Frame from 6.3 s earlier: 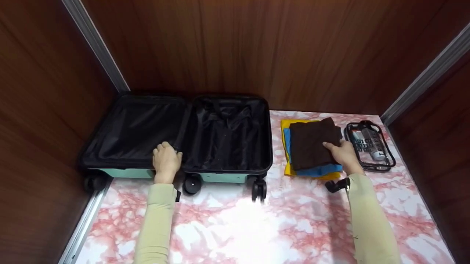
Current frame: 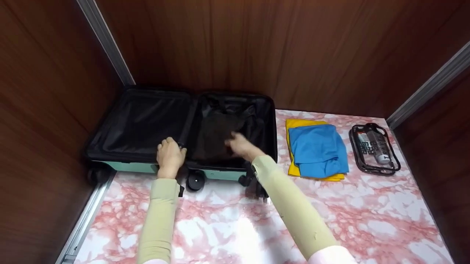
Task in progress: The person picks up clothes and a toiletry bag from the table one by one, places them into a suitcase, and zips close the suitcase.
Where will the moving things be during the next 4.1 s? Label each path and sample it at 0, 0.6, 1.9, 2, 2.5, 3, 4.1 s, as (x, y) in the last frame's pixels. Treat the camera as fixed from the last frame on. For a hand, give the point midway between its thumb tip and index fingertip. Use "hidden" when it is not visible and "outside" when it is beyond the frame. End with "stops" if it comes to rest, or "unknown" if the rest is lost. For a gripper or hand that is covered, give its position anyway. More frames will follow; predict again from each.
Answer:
right hand: (231, 132) (234, 147) (240, 138) (241, 136) (248, 126) (260, 115) (306, 109)

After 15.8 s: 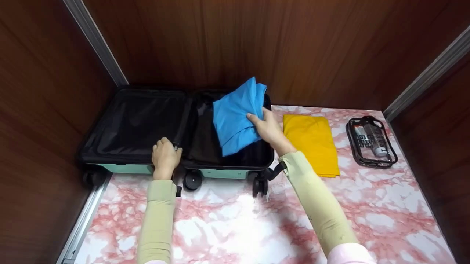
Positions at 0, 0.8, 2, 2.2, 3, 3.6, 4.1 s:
blue folded garment: (238, 117) (220, 126) (214, 140) stops
right hand: (252, 110) (233, 119) (233, 147) (235, 144) (245, 125) (259, 113) (275, 108)

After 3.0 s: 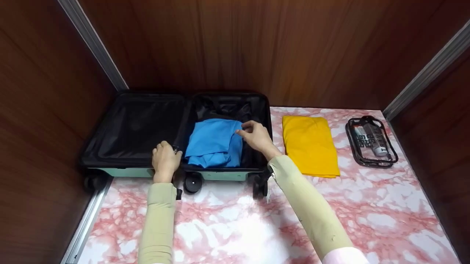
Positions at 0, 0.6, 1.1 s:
right hand: (243, 127) (257, 115) (274, 109)

